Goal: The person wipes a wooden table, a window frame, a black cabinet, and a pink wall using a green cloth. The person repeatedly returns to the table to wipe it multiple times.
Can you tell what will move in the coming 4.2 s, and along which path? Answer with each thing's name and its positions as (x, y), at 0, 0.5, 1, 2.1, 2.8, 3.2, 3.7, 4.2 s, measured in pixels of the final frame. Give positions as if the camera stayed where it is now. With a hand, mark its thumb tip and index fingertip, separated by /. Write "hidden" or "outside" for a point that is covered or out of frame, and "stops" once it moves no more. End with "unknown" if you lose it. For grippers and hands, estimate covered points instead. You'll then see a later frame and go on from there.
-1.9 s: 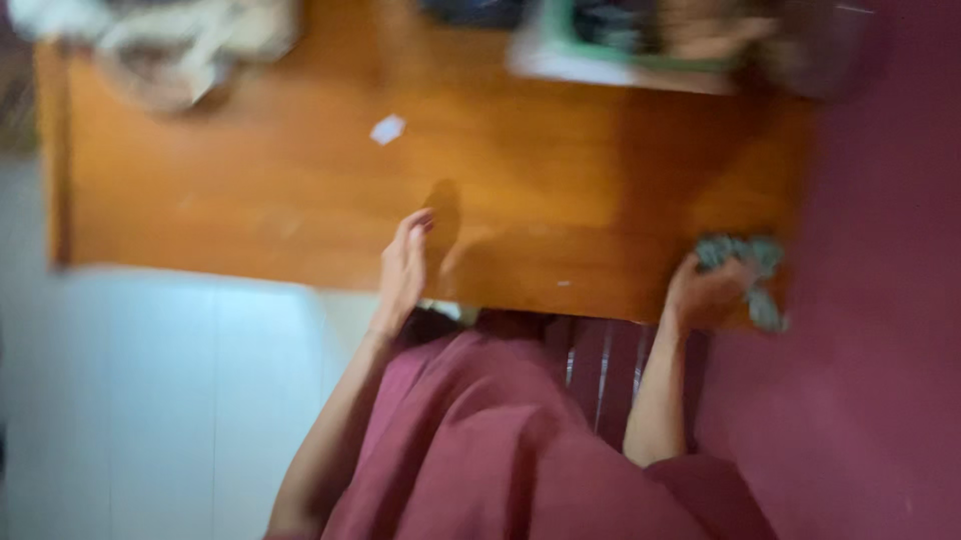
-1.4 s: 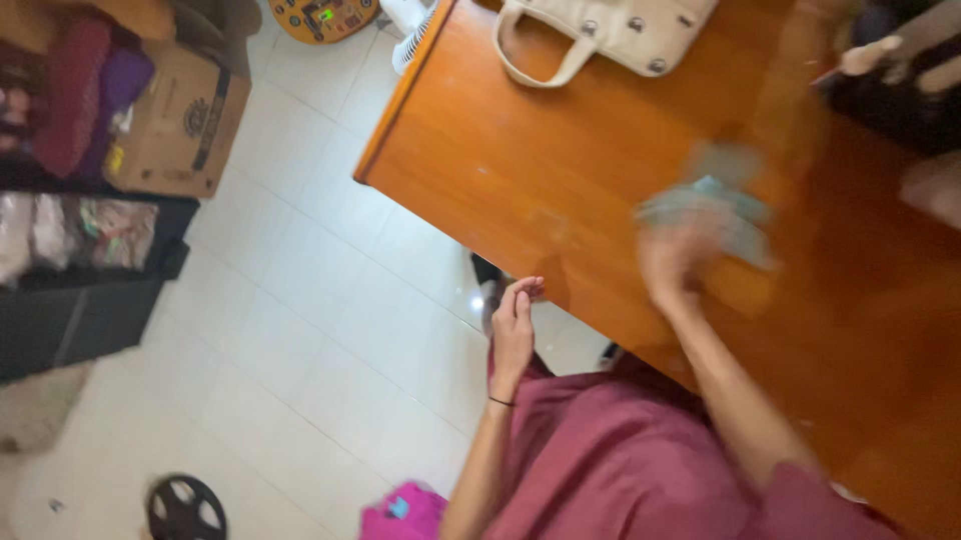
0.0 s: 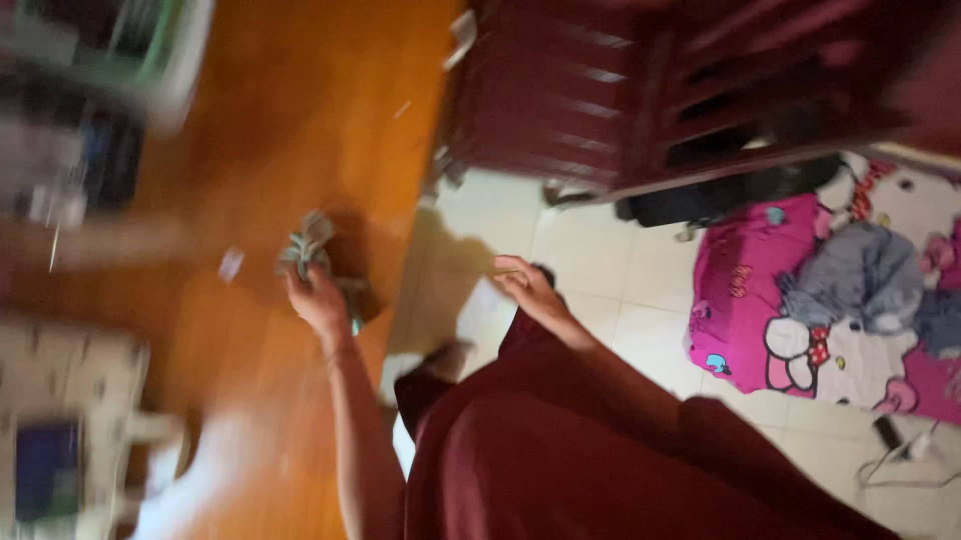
green cloth: (312, 255) (922, 145) outside outside outside outside outside outside
left hand: (316, 264)/(307, 260) (872, 134)/(878, 146) outside outside outside outside outside outside
right hand: (504, 274)/(498, 255) (912, 183)/outside outside outside outside outside outside outside

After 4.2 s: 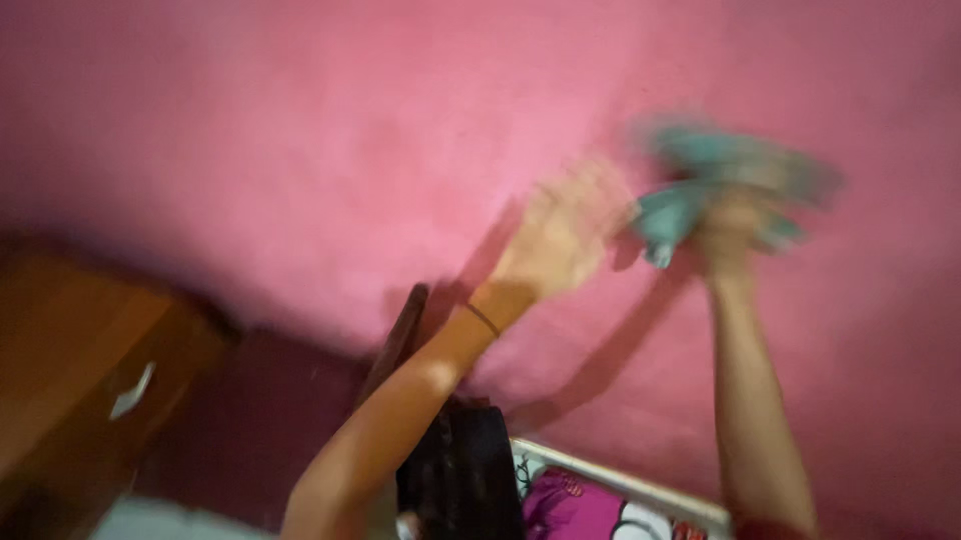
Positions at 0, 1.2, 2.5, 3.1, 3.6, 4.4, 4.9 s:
green cloth: (724, 180) (476, 250) outside outside outside outside outside
left hand: (601, 223)/(609, 181) (468, 279)/(457, 249) outside outside outside outside outside
right hand: (618, 210)/(610, 186) (488, 287)/(477, 277) outside outside outside outside outside

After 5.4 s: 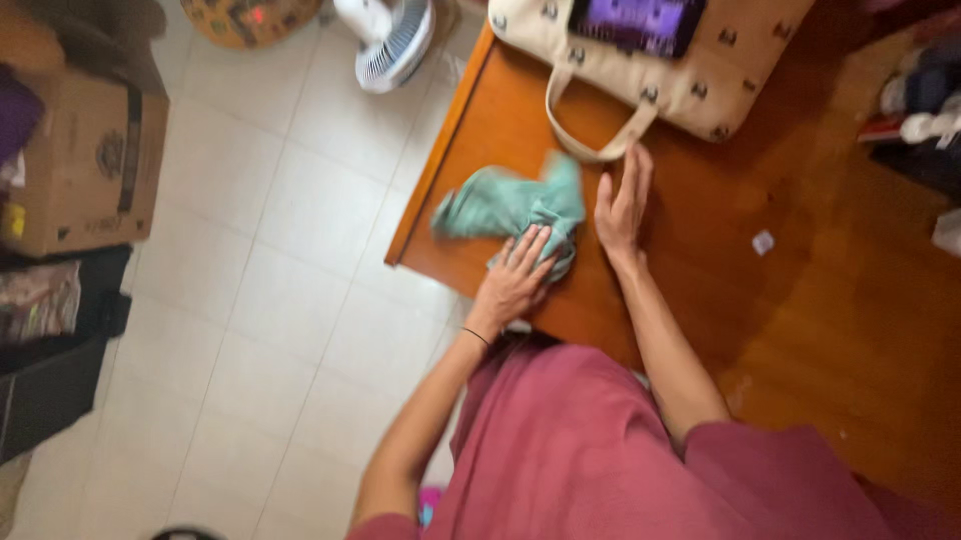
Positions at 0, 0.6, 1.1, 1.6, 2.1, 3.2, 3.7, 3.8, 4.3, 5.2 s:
green cloth: (518, 210) (503, 230) (483, 227) (595, 276) (535, 239) (636, 327) (839, 382) (855, 427) (919, 378) (468, 259)
left hand: (530, 281)/(533, 246) (500, 267)/(506, 241) (473, 260)/(487, 244) (522, 231)/(537, 215) (528, 236)/(540, 220) (613, 381)/(619, 364) (710, 435)/(712, 423) (758, 433)/(757, 420) (706, 421)/(702, 405) (547, 283)/(518, 250)
right hand: (605, 181)/(627, 147) (611, 191)/(627, 165) (591, 261)/(609, 250) (589, 292)/(603, 276) (528, 268)/(528, 247) (641, 347)/(640, 325) (809, 414)/(830, 399) (846, 452)/(853, 438) (895, 385)/(920, 378) (596, 271)/(586, 240)

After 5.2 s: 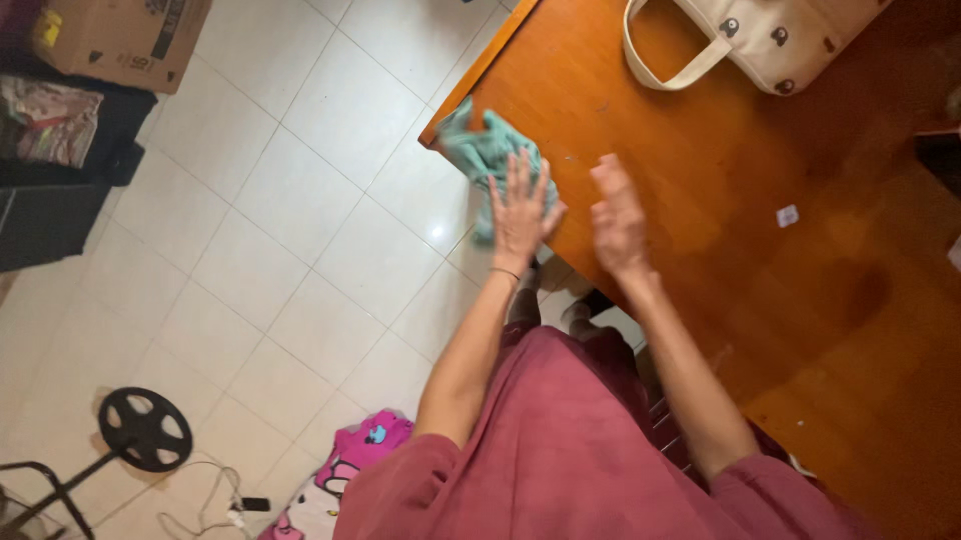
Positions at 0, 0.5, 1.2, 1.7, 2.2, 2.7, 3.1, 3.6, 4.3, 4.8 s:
green cloth: (493, 162) (489, 76) (468, 112) (679, 247) (844, 460) (920, 375) (787, 167) (508, 169) (569, 25) (608, 133)
left hand: (561, 208)/(544, 164) (550, 87)/(517, 43) (524, 134)/(502, 94) (657, 231)/(658, 215) (762, 337)/(763, 331) (666, 307)/(670, 298) (519, 288)/(528, 280) (426, 228)/(439, 219) (437, 167)/(451, 160) (431, 108)/(448, 105)
right hand: (613, 200)/(613, 170) (689, 205)/(715, 179) (688, 199)/(711, 175) (666, 284)/(689, 266) (815, 453)/(848, 452) (880, 386)/(920, 386) (726, 182)/(783, 163) (520, 203)/(517, 179) (543, 43)/(576, 12) (607, 151)/(614, 143)

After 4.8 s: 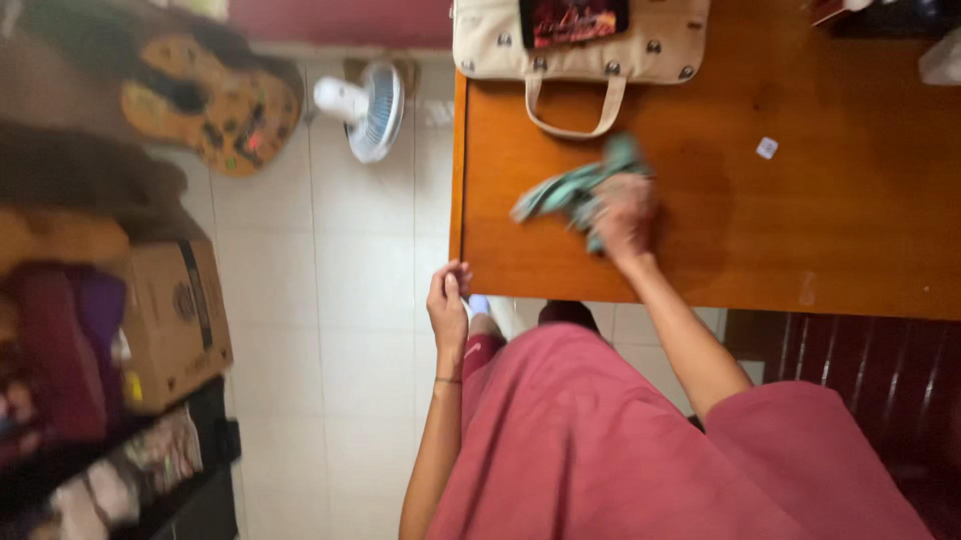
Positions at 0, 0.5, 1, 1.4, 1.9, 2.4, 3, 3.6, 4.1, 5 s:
green cloth: (586, 192) (480, 200) (644, 214) (673, 216) (715, 76) (695, 86) (931, 247) outside (843, 117) outside
left hand: (449, 276)/(458, 263) (446, 259)/(460, 253) (475, 249)/(488, 242) (544, 236)/(545, 222) (592, 257)/(567, 208) (604, 272)/(586, 251) (723, 326)/(718, 308) (835, 296)/(826, 277) (739, 321)/(725, 305) outside/(409, 526)
right hand: (596, 205)/(596, 195) (466, 254)/(475, 224) (610, 233)/(635, 228) (657, 224)/(677, 206) (707, 87)/(729, 47) (668, 103)/(688, 86) (890, 233)/(950, 235) outside (841, 133)/(860, 97) (451, 539)/outside

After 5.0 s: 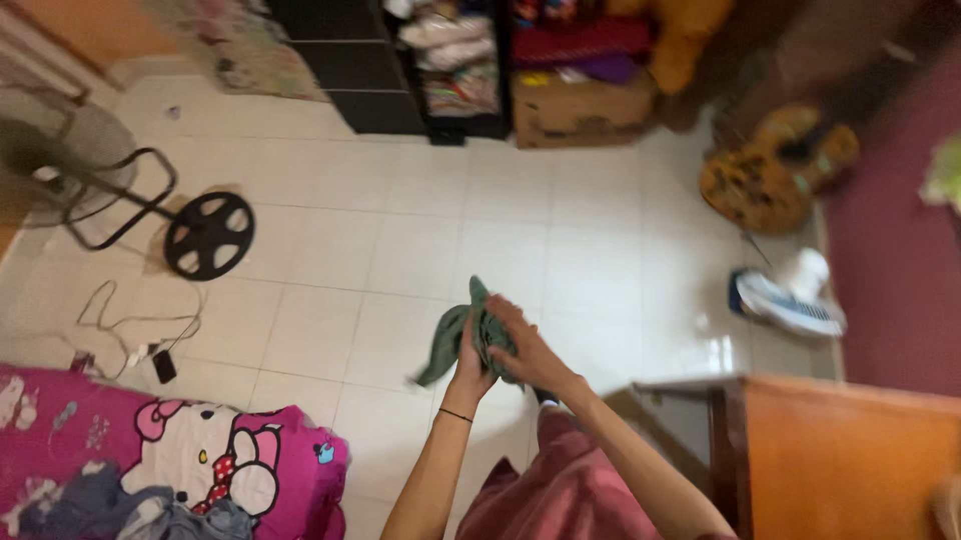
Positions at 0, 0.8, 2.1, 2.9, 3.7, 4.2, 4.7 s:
green cloth: (468, 336) (389, 86) outside outside (340, 111) (438, 135) (525, 268)
left hand: (471, 311)/(504, 306) (291, 98)/(287, 87) outside outside (337, 76)/(357, 110) (439, 137)/(449, 158) (492, 225)/(496, 241)
right hand: (501, 347)/(502, 302) (355, 104)/(352, 92) outside outside (337, 111)/(357, 119) (410, 126)/(437, 117) (504, 270)/(526, 279)

